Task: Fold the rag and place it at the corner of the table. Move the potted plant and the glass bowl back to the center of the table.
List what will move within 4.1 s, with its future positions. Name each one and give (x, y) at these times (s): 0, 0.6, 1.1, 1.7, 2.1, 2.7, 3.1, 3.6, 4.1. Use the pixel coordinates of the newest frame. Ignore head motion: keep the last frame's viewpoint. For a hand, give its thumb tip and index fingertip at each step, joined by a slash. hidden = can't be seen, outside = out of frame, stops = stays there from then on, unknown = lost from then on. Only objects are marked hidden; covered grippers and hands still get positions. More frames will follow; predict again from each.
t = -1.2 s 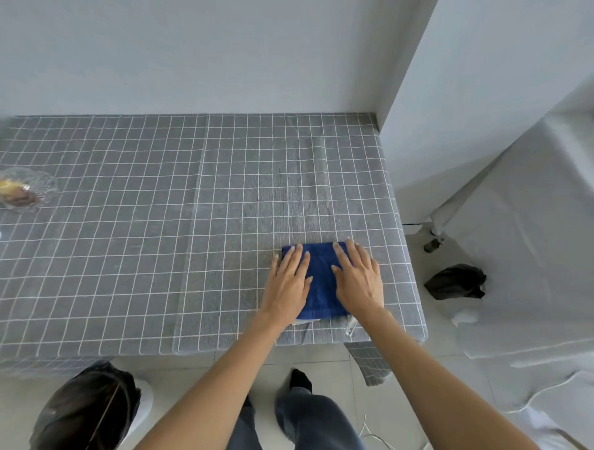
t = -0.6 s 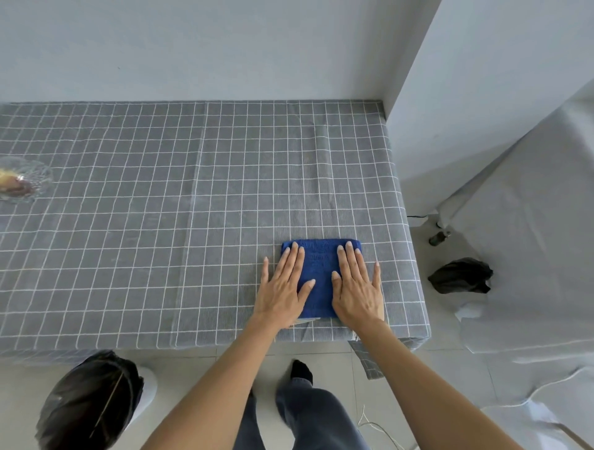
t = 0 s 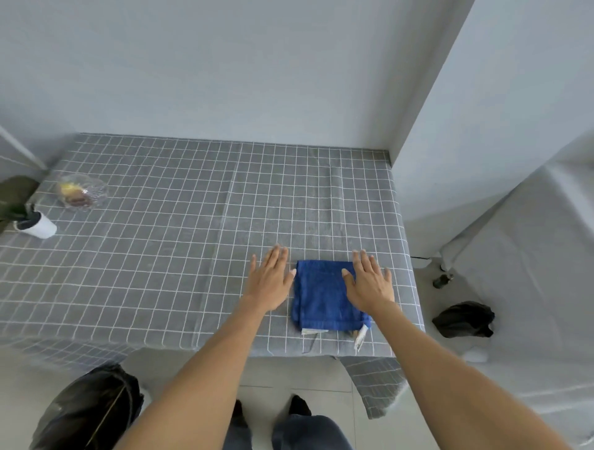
small succulent in white pot: (34, 222) (34, 222) (34, 222) (34, 222) (34, 222) (41, 226) (36, 224) (53, 221) (105, 210)
clear glass bowl with food: (80, 192) (80, 192) (80, 192) (80, 192) (80, 192) (77, 192) (87, 194) (131, 201) (182, 213)
left hand: (293, 268)/(285, 245) (162, 239)/(148, 216) (17, 263)/(1, 243) (28, 249)/(2, 240) (46, 230)/(14, 227) (56, 226)/(39, 229) (51, 221)/(38, 227) (68, 224)/(56, 221) (116, 219)/(107, 212)
right hand: (346, 269)/(357, 250) (225, 220)/(238, 197) (101, 219)/(119, 195) (85, 209)/(99, 187) (71, 203)/(84, 167) (66, 213)/(79, 173) (73, 213)/(94, 175) (117, 219)/(141, 184) (162, 229)/(195, 197)

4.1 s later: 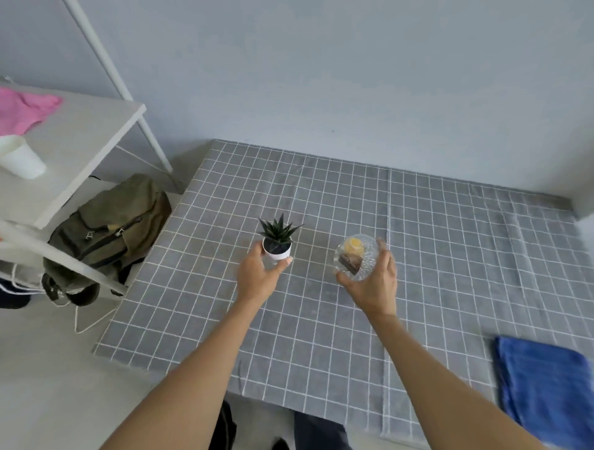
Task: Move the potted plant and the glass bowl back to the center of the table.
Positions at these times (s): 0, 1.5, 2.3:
small succulent in white pot: (277, 243) (357, 199) (362, 199)
clear glass bowl with food: (356, 257) (403, 211) (404, 209)
left hand: (291, 257)/(275, 244) (364, 213)/(352, 201) (369, 213)/(357, 199)
right hand: (335, 273)/(376, 240) (382, 220)/(422, 200) (381, 217)/(422, 197)

